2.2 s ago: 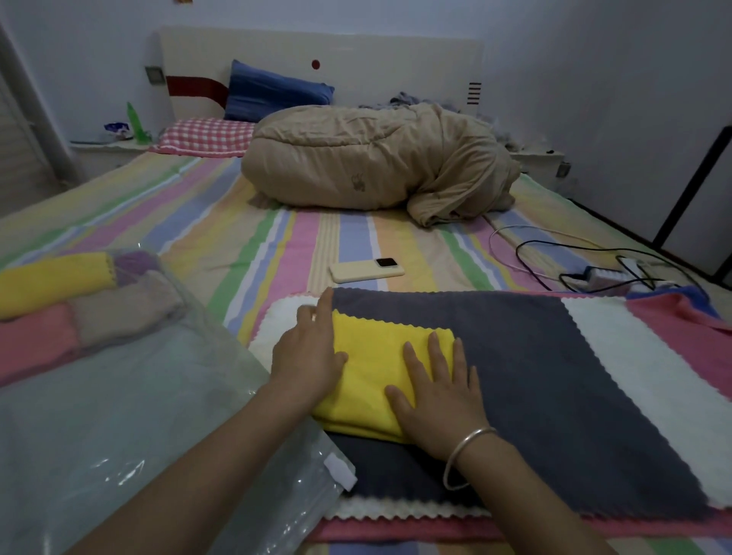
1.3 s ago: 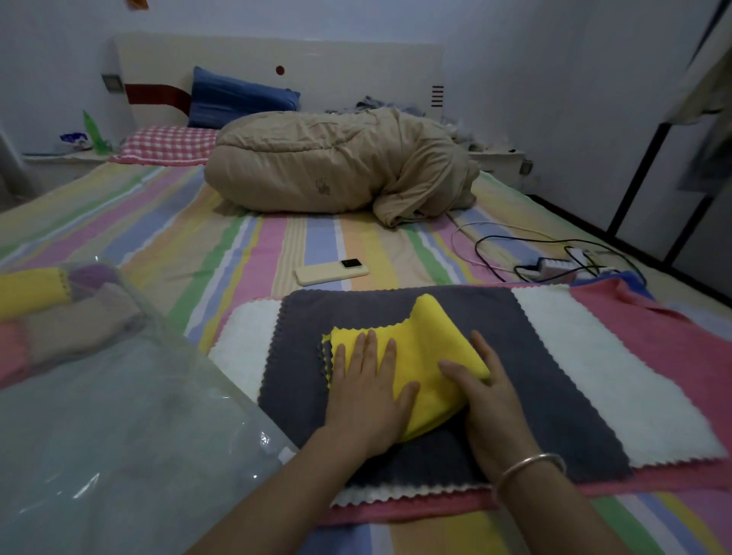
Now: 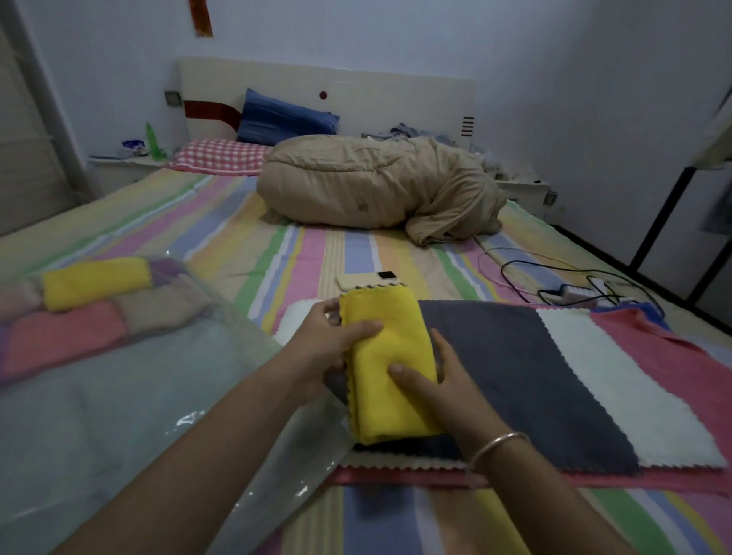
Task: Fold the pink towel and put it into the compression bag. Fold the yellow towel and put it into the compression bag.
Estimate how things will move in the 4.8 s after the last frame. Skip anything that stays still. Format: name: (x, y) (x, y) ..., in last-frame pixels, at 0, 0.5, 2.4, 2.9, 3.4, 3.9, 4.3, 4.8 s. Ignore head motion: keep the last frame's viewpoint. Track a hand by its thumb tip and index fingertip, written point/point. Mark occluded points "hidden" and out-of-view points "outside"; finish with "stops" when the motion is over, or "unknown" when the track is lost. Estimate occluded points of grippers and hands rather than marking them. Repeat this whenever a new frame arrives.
yellow towel: (389, 364) (290, 431) hidden (6, 342) (25, 336) stops
pink towel with gray back: (503, 383) (503, 383) (503, 383) (503, 383) (503, 383) (503, 383) (462, 378) (460, 370)
clear plastic compression bag: (120, 395) (120, 395) (88, 411) (93, 422) (118, 429) (85, 421) (177, 360) (177, 360)
left hand: (384, 319)/(355, 303) (173, 501)/(158, 455) outside outside outside (368, 406)/(373, 364) (341, 428)/(369, 390) (386, 422)/(377, 411)
right hand: (385, 364)/(417, 327) (263, 442)/(270, 403) unknown

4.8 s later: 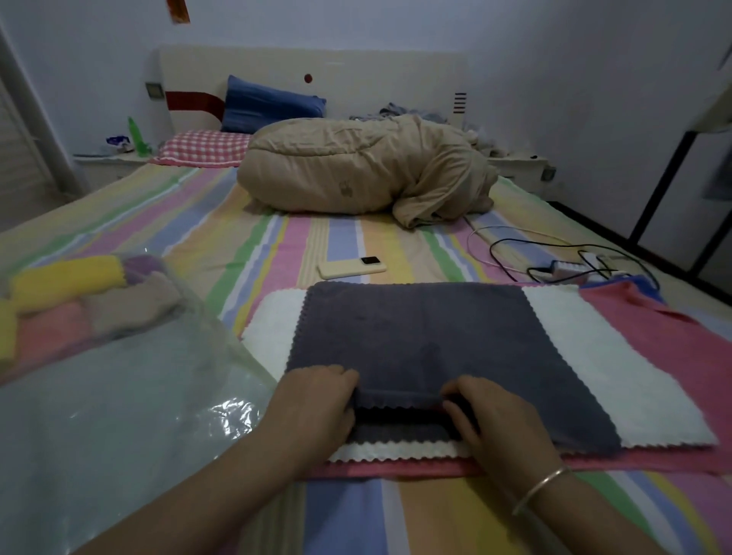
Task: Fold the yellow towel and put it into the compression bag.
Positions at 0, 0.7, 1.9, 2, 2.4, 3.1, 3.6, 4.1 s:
pink towel with gray back: (435, 355) (427, 352) (420, 342) (416, 344) (412, 344) (421, 341) (424, 333) (357, 344)
left hand: (352, 413)/(343, 402) (294, 330)/(303, 337) (312, 292)/(309, 305) (312, 293)/(308, 307) (311, 293)/(309, 310) (339, 296)/(330, 293) (431, 340)/(435, 314) (323, 313)/(312, 316)
right hand: (445, 407)/(446, 405) (567, 402)/(556, 388) (511, 305)/(521, 319) (505, 306)/(516, 319) (508, 308)/(518, 315) (511, 311)/(530, 311) (485, 279)/(496, 297) (344, 275)/(349, 277)

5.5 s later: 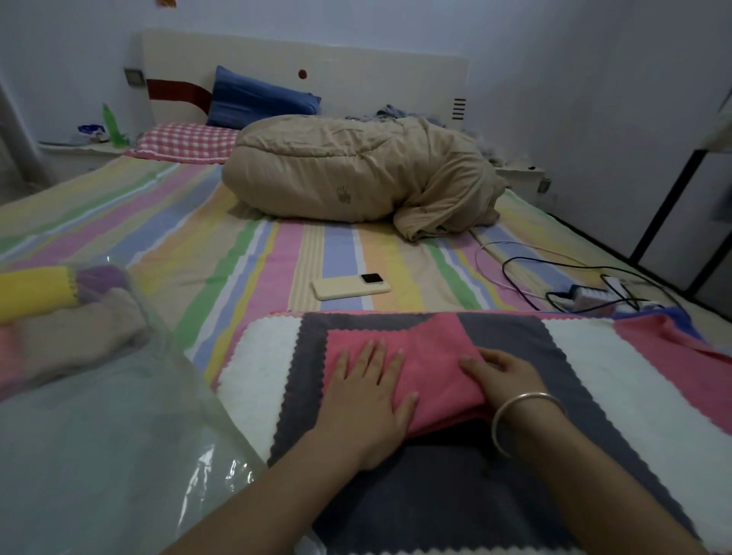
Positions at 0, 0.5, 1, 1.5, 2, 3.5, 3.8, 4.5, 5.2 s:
pink towel with gray back: (412, 375) (359, 369) (357, 369) (357, 396) outside (21, 389) outside outside (1, 352)
clear plastic compression bag: (97, 429) (97, 429) (97, 429) (97, 429) (97, 429) outside outside outside outside
left hand: (423, 389)/(401, 341) (327, 332)/(343, 336) (327, 354)/(312, 324) (354, 380)/(344, 397) outside/(209, 499) outside outside outside outside
right hand: (456, 357)/(462, 352) (363, 404)/(352, 355) (318, 454)/(330, 379) (354, 476)/(329, 400) outside/(234, 537) (107, 354)/(157, 369) outside/(0, 334) outside outside

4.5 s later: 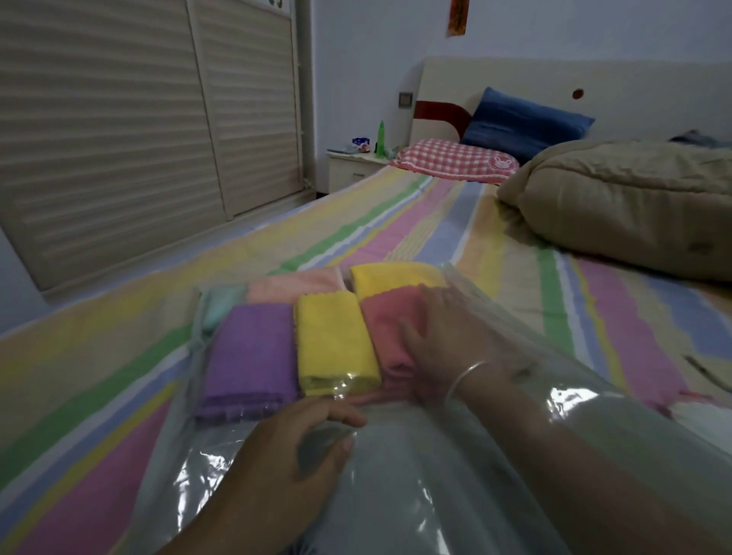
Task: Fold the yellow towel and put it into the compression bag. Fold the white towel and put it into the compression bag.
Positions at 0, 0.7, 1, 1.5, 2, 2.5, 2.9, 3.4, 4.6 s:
clear plastic compression bag: (372, 446) (373, 459) (442, 498) (477, 463) stops
left hand: (352, 442)/(367, 424) (560, 514)/(558, 476) outside outside outside outside outside outside outside
right hand: (399, 310)/(421, 288) (483, 480)/(469, 426) unknown

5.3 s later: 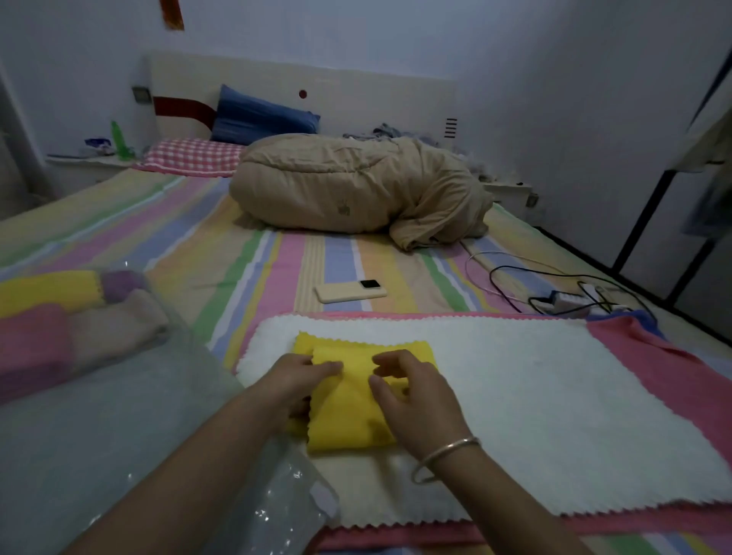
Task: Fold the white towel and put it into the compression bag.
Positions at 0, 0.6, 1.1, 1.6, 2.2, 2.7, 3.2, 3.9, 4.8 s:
yellow towel with gray back: (360, 391) (352, 385) (399, 394) (413, 395) (364, 396) (364, 399) (363, 405) outside outside
clear plastic compression bag: (103, 423) (103, 423) (103, 423) (103, 423) (103, 423) (103, 423) (103, 423) outside outside
left hand: (341, 361)/(330, 374) (317, 360)/(300, 340) (391, 386)/(394, 349) (414, 377)/(406, 352) (344, 365)/(309, 355) (364, 380)/(337, 401) (380, 371)/(360, 388) outside outside
right hand: (368, 376)/(372, 359) (391, 393)/(392, 365) (436, 402)/(442, 377) (422, 403)/(436, 370) (384, 441)/(362, 414) (365, 464)/(352, 397) (359, 475)/(366, 385) (338, 531)/(319, 512) outside

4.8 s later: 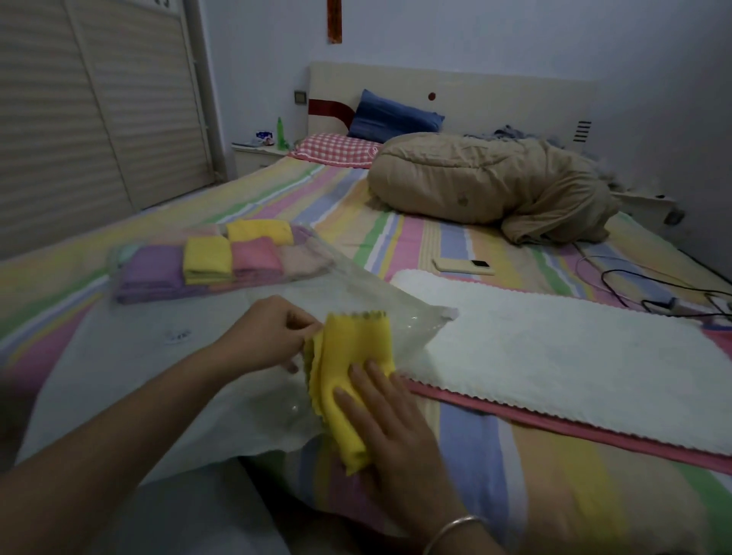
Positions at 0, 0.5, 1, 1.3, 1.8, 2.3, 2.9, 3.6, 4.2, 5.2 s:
yellow towel with gray back: (352, 378) (322, 377) (309, 314) (317, 334) (309, 322) (297, 286) (303, 276) (301, 250) (300, 251) (304, 245)
clear plastic compression bag: (217, 338) (217, 335) (227, 316) (239, 310) (247, 306) (242, 286) (242, 286) (242, 286) (242, 286) (233, 304)
left hand: (315, 332)/(314, 350) (334, 313)/(339, 325) (276, 268)/(286, 271) (254, 265)/(256, 267) (263, 253)/(250, 242) (261, 254)/(253, 245) (268, 257)/(255, 248) (260, 253)/(253, 243) (262, 261)/(254, 245) (172, 260)/(160, 261)
right hand: (346, 435)/(338, 387) (317, 395)/(306, 360) (288, 322)/(297, 302) (316, 293)/(340, 274) (302, 280)/(299, 271) (300, 251)/(301, 245) (272, 313)/(303, 288) (294, 255)/(304, 245) (275, 262)/(284, 248) (265, 279)/(271, 262)

